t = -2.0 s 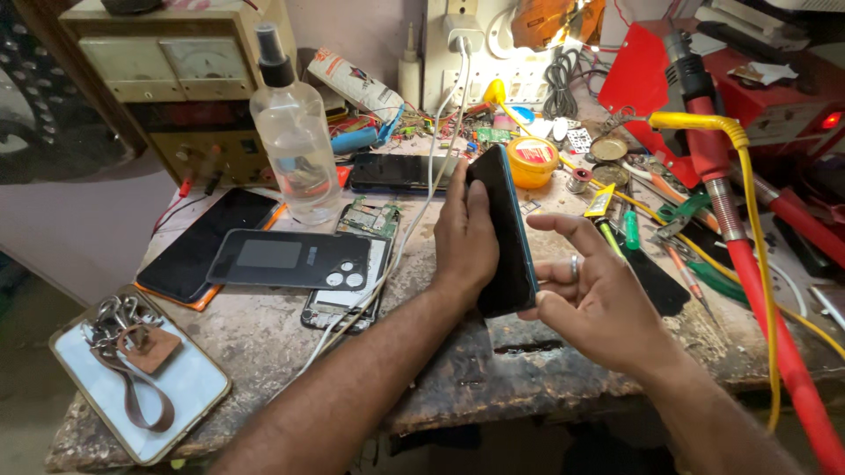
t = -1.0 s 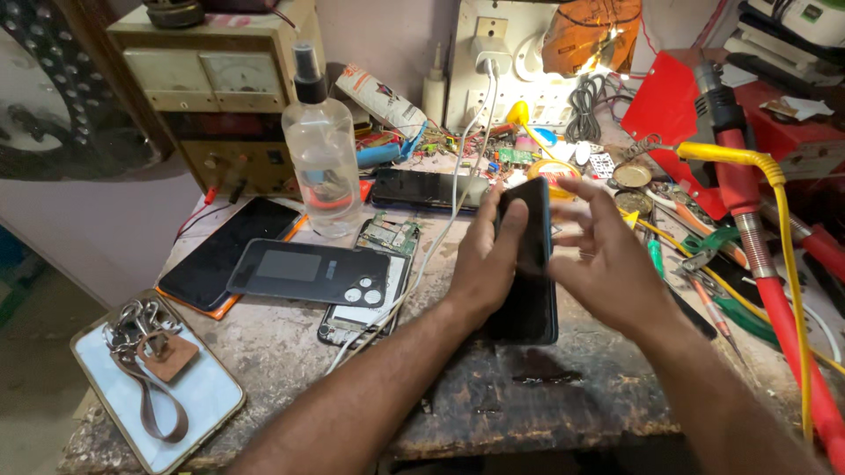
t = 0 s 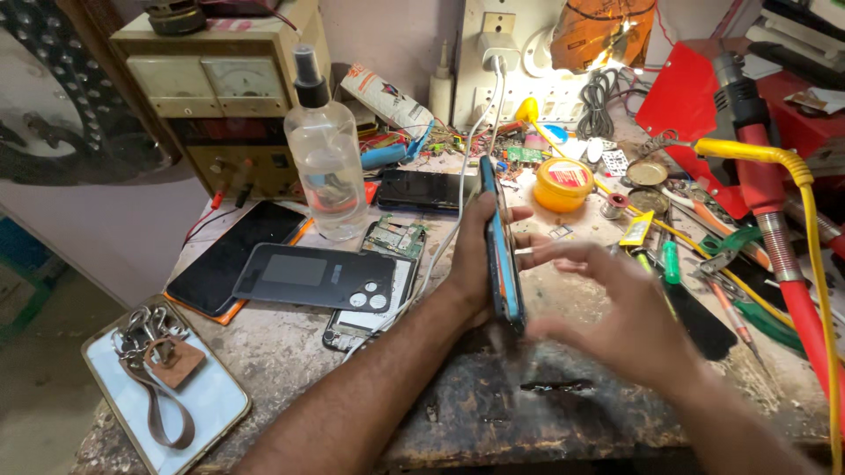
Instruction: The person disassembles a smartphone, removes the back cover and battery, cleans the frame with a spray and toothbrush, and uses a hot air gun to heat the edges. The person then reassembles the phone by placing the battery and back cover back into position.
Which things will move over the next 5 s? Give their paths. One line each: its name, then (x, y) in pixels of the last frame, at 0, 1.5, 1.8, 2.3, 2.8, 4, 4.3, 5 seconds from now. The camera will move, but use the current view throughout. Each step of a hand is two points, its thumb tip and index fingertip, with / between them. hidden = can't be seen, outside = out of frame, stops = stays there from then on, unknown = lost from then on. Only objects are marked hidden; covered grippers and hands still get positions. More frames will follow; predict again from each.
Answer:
smartphone body with orange-edged battery: (499, 247) (523, 233) (528, 214) (540, 212) (535, 209) (555, 219) (558, 221) (536, 237)
teal phone midframe: (504, 247) (538, 230) (546, 215) (572, 213) (563, 211) (585, 221) (590, 225) (526, 239)
left hand: (486, 193)/(529, 211) (547, 220)/(493, 144) (569, 246)/(515, 136) (590, 262)/(531, 132) (581, 246)/(516, 128) (593, 259)/(531, 144) (591, 268)/(546, 154) (526, 193)/(538, 164)
right hand: (534, 320)/(545, 255) (596, 241)/(588, 201) (568, 202)/(566, 156) (593, 211)/(565, 143) (587, 188)/(567, 162) (564, 139)/(560, 147) (569, 143)/(567, 149) (589, 132)/(567, 138)

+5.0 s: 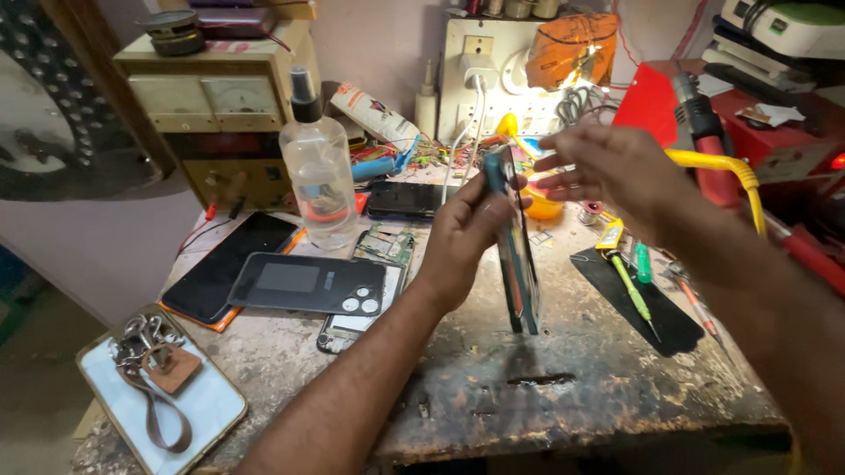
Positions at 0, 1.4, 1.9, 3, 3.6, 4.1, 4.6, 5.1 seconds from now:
smartphone body with orange-edged battery: (518, 240) (497, 268) (501, 271) (516, 254) (513, 263) (518, 257) (525, 248) (526, 249)
teal phone midframe: (508, 243) (496, 264) (500, 267) (515, 254) (504, 263) (504, 263) (509, 257) (517, 257)
left hand: (507, 200)/(517, 174) (504, 246)/(495, 218) (507, 243)/(462, 200) (525, 235)/(488, 182) (485, 214)/(483, 177) (470, 202)/(479, 187) (463, 198)/(474, 191) (470, 213)/(481, 194)
right hand: (562, 144)/(544, 150) (516, 259)/(531, 243) (523, 255)/(517, 233) (520, 280)/(513, 217) (512, 301)/(506, 226) (509, 297)/(519, 217) (526, 307)/(521, 216) (534, 287)/(527, 222)

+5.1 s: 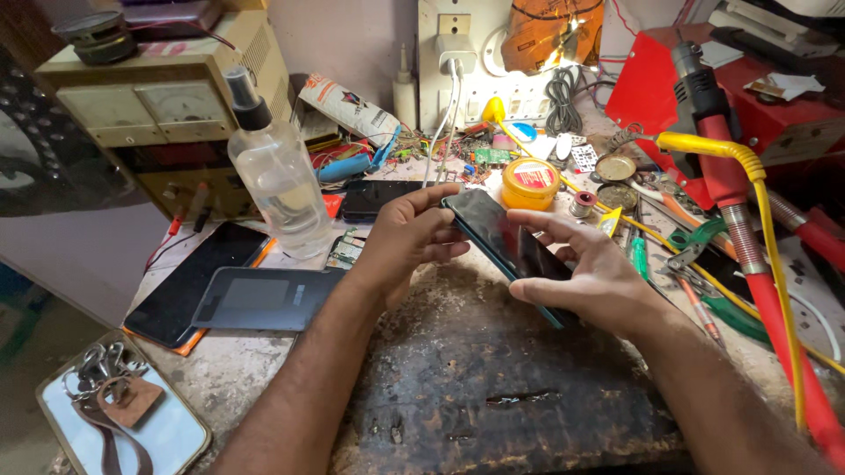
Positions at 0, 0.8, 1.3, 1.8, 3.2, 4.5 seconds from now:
smartphone body with orange-edged battery: (510, 251) (538, 231) (547, 222) (545, 225) (512, 298) (516, 306)
teal phone midframe: (500, 260) (511, 248) (507, 250) (507, 253) (501, 280) (518, 279)
left hand: (448, 214)/(461, 192) (460, 208)/(461, 181) (449, 204)/(453, 181) (456, 204)/(456, 180) (459, 208)/(460, 210) (471, 207)/(472, 209)
right hand: (517, 294)/(510, 222) (546, 248)/(539, 195) (563, 235)/(540, 202) (564, 234)/(535, 202) (520, 273)/(518, 262) (495, 267)/(495, 263)

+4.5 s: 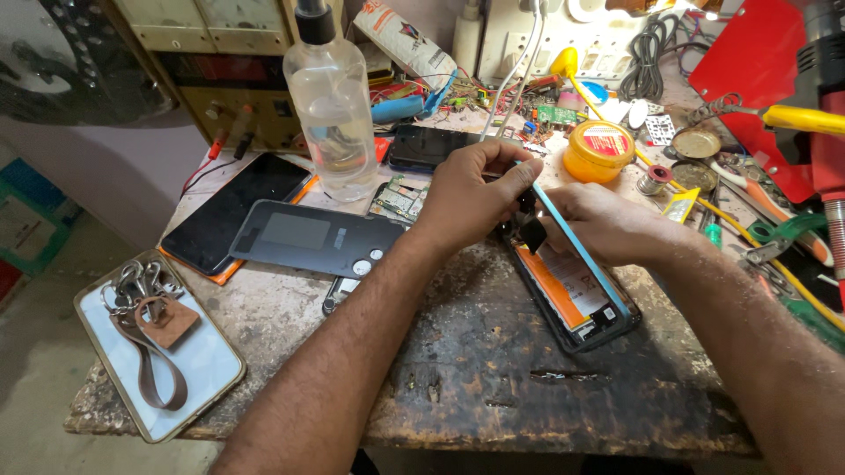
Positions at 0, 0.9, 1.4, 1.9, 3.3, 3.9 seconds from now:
teal phone midframe: (574, 251) (572, 247) (552, 255) (543, 235) (649, 250) (675, 261)
left hand: (535, 166)/(534, 169) (533, 165)/(531, 167) (519, 166)/(523, 157) (484, 159)/(507, 131) (562, 197)/(538, 164) (500, 189)/(503, 175)
right hand: (546, 236)/(545, 232) (524, 243)/(542, 231) (542, 213)/(534, 218) (583, 171)/(552, 181) (664, 193)/(643, 196) (686, 195)/(706, 179)

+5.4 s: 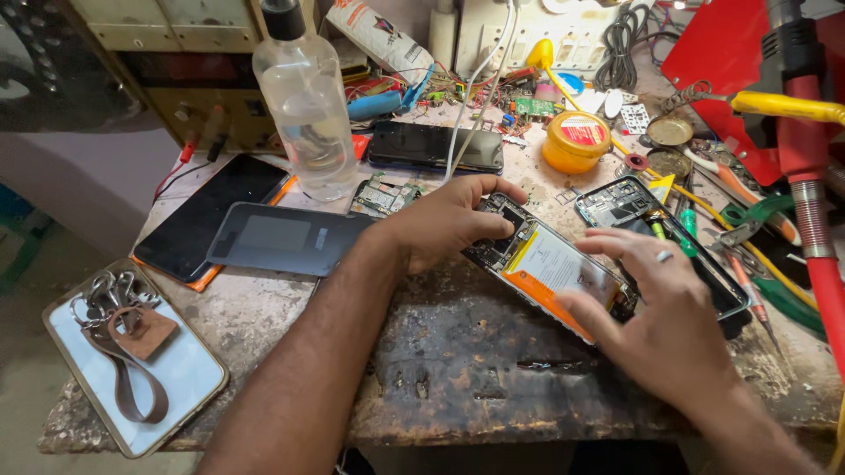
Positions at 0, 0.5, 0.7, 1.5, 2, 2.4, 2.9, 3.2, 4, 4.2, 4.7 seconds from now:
smartphone body with orange-edged battery: (548, 268) (549, 281) (549, 282) (545, 289) (548, 269) (569, 260) (554, 279) (548, 280) (543, 263) stops
left hand: (512, 232)/(528, 206) (503, 229)/(522, 217) (502, 231)/(522, 217) (502, 233)/(523, 221) (510, 198)/(526, 196) (520, 153)/(538, 194) (511, 157)/(534, 190) (521, 155)/(536, 180) (526, 218)/(542, 151) (528, 217)/(543, 155) (503, 159)/(541, 164)
right hand: (562, 298)/(586, 244) (524, 237)/(527, 227) (520, 242)/(524, 232) (523, 239)/(541, 248) (551, 322)/(543, 241) (577, 275)/(556, 258) (541, 359)/(542, 246) (538, 365)/(542, 251) (527, 357)/(553, 239) (526, 355)/(553, 239) (520, 353)/(548, 237)

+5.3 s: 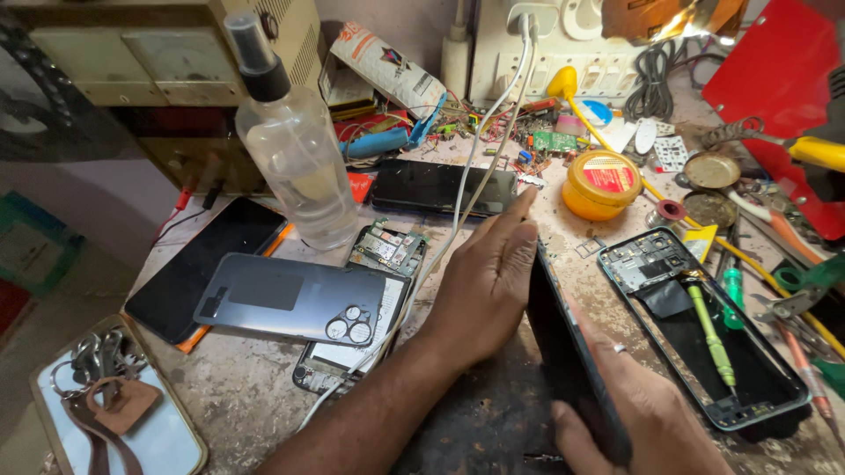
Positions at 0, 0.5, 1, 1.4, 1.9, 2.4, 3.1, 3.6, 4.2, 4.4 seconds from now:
smartphone body with orange-edged battery: (570, 346) (539, 313) (514, 277) (512, 269) (518, 276) (515, 277) (515, 322) (506, 336) (527, 300) (530, 306)
orange and white toothbrush: (782, 232) (782, 232) (782, 232) (782, 232) (728, 201) (667, 165) (325, 22) (315, 58) (333, 58) (345, 37)
clear spray bottle: (293, 156) (293, 156) (293, 156) (293, 156) (293, 156) (293, 156) (293, 156) (312, 168) (317, 160) (322, 156)
left hand: (536, 228)/(530, 183) (565, 282)/(509, 197) (548, 267)/(504, 191) (543, 266)/(505, 197) (554, 260)/(509, 189) (551, 258)/(505, 188) (552, 260)/(525, 210) (552, 260)/(561, 246) (558, 340)/(538, 249) (554, 350)/(550, 246)
right hand: (559, 406)/(572, 298) (514, 413)/(566, 299) outside (786, 257)/(764, 229) (752, 207)/(753, 207) (668, 176)/(665, 129) (271, 65)/(289, 39) (268, 62)/(282, 60) (277, 69)/(301, 63) (285, 65)/(307, 56)

